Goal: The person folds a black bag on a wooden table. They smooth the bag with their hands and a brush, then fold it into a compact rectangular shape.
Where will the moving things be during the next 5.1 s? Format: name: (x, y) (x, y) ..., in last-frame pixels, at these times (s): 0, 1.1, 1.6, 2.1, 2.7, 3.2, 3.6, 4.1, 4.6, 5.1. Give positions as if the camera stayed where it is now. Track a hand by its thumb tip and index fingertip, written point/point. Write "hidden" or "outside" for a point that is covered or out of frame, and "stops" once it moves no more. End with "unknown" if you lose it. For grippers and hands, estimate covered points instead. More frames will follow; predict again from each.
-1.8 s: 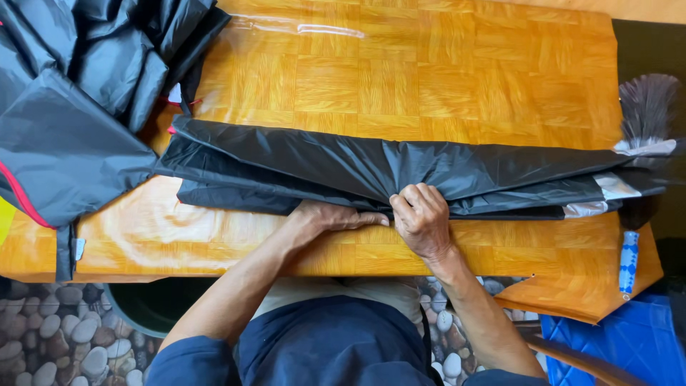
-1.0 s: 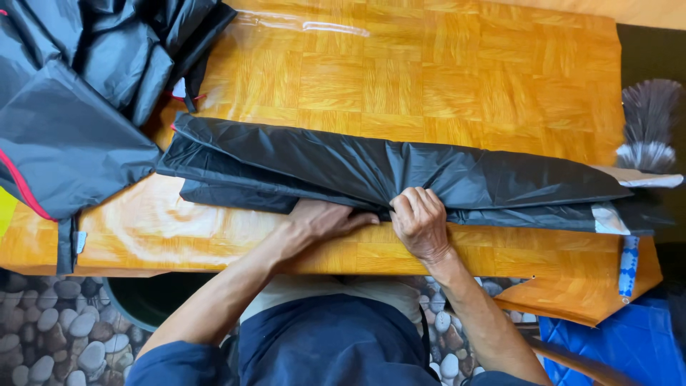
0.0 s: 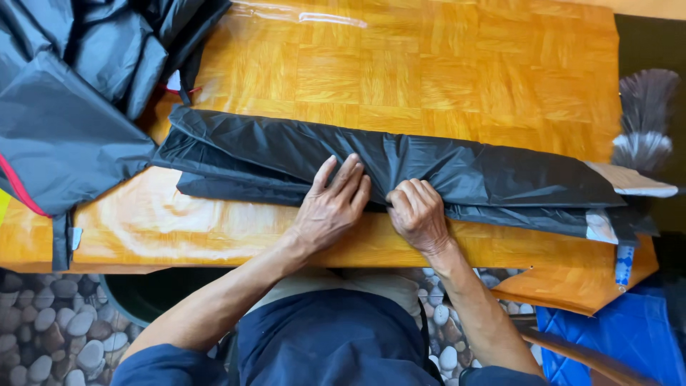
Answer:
black folded nylon bag with silver stripe: (402, 172) (393, 168) (381, 170) (390, 171) (389, 167) (398, 169) (396, 174) (401, 179) (399, 178) (400, 169)
left hand: (362, 189)/(368, 179) (360, 190)/(359, 186) (359, 194)/(358, 187) (361, 189)/(360, 185) (351, 185)/(350, 187) (329, 180)/(327, 186) (330, 209)/(326, 204) (264, 179)/(255, 178) (308, 214)/(309, 209) (352, 203)/(350, 184)
right hand: (393, 193)/(392, 201) (440, 196)/(449, 205) (533, 185)/(548, 176) (505, 197)/(491, 175) (485, 196)/(472, 197) (358, 207)/(367, 181) (366, 180)/(352, 175) (357, 187)/(347, 186) (353, 185)/(350, 190) (393, 194)/(384, 192)

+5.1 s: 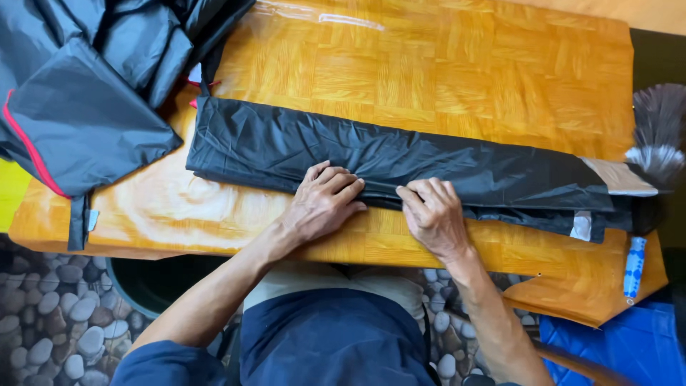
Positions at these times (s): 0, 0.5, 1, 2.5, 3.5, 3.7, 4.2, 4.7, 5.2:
black folded nylon bag with silver stripe: (414, 169) (413, 168) (419, 171) (413, 180) (412, 180) (410, 173) (399, 177) (376, 179) (382, 179)
left hand: (364, 201)/(363, 182) (367, 196)/(362, 197) (369, 204)/(373, 196) (376, 164)/(365, 132) (327, 168)/(287, 118) (328, 167)/(287, 118) (304, 170)/(265, 120) (383, 179)/(371, 136) (392, 193)/(376, 140)
right hand: (406, 194)/(397, 191) (409, 194)/(408, 205) (408, 196)/(409, 207) (373, 182)/(380, 143) (363, 181)/(379, 141) (363, 181)/(379, 142) (342, 183)/(359, 144) (360, 178)/(372, 142) (444, 183)/(467, 152)

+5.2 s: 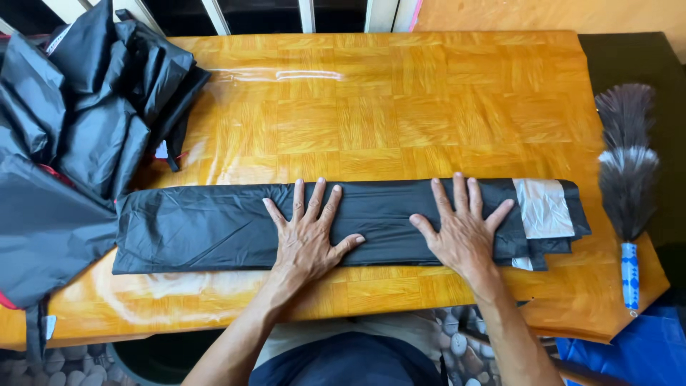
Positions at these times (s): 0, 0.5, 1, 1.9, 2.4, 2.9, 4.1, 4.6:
black folded nylon bag with silver stripe: (352, 223) (355, 207) (359, 187) (351, 188) (352, 189) (347, 187) (336, 190) (333, 190)
left hand: (362, 238)/(339, 187) (377, 240)/(350, 172) (397, 212)/(370, 156) (463, 209)/(482, 172) (463, 210)/(485, 174) (458, 211)/(482, 180) (493, 211)/(517, 196) (493, 211)/(520, 188)
right hand: (414, 217)/(433, 182) (437, 192)/(458, 159) (441, 178)/(466, 144) (555, 212)/(595, 213) (523, 181)/(536, 182) (508, 181)/(539, 189) (514, 183)/(534, 175) (533, 197)/(544, 182)

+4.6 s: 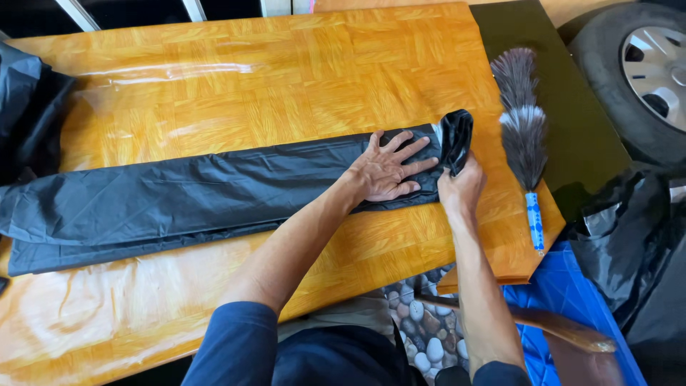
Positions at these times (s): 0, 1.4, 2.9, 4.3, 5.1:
black folded nylon bag with silver stripe: (257, 191) (243, 193) (225, 196) (196, 200) (196, 200)
left hand: (415, 187)/(435, 161) (418, 188)/(419, 149) (395, 199)/(394, 176) (359, 144)/(373, 168) (354, 141)/(358, 152)
right hand: (449, 168)/(456, 152) (426, 160)/(434, 153) (406, 166)/(405, 135) (363, 184)/(366, 140) (350, 224)/(367, 161)

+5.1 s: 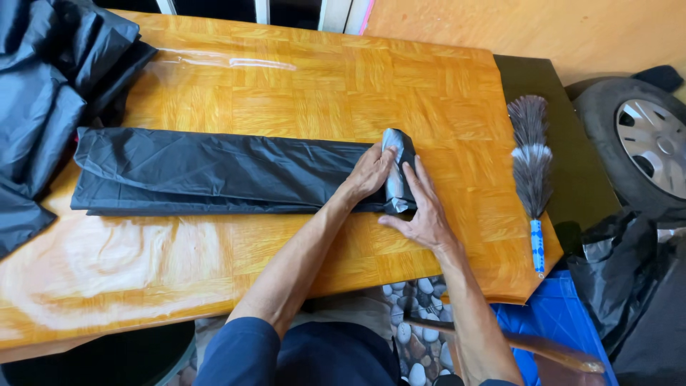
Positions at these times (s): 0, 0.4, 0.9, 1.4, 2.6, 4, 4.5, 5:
black folded nylon bag with silver stripe: (247, 175) (248, 176) (252, 176) (250, 176) (255, 178) stops
left hand: (397, 146)/(394, 158) (396, 148)/(388, 134) (390, 145)/(384, 137) (398, 156)/(387, 161) (389, 155)/(373, 125) (388, 191)/(379, 163) (387, 198)/(384, 179) (383, 202)/(381, 180)
right hand: (379, 219)/(405, 164) (375, 207)/(408, 159) (399, 195)/(401, 161) (394, 191)/(391, 171) (384, 114)/(379, 140) (360, 134)/(381, 149) (398, 132)/(393, 117) (377, 163)/(378, 143)

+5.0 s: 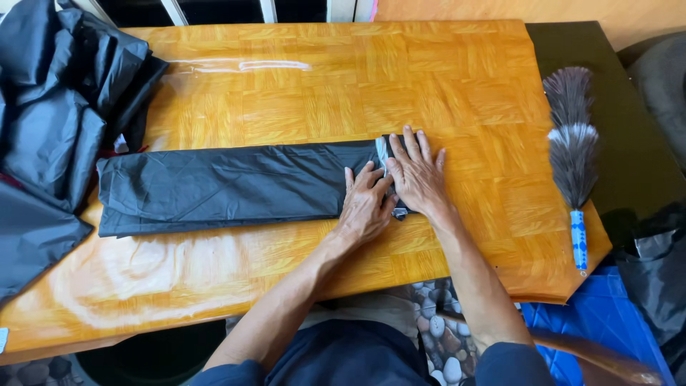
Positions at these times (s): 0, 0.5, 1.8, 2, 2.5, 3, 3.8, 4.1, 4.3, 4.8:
left hand: (397, 200)/(395, 177) (388, 208)/(379, 175) (286, 211)/(282, 216) (294, 214)/(280, 212) (268, 183)/(215, 145) (287, 205)/(257, 135) (341, 213)/(352, 164) (344, 215)/(382, 166) (351, 218)/(388, 163) (355, 218)/(388, 172)
right hand: (389, 159)/(391, 137) (374, 158)/(376, 137) (360, 160)/(379, 134) (360, 160)/(380, 135) (358, 163)/(380, 136) (370, 160)/(379, 135) (377, 156)/(383, 132) (381, 166)/(393, 129) (381, 165)/(402, 130) (394, 163)/(394, 139)

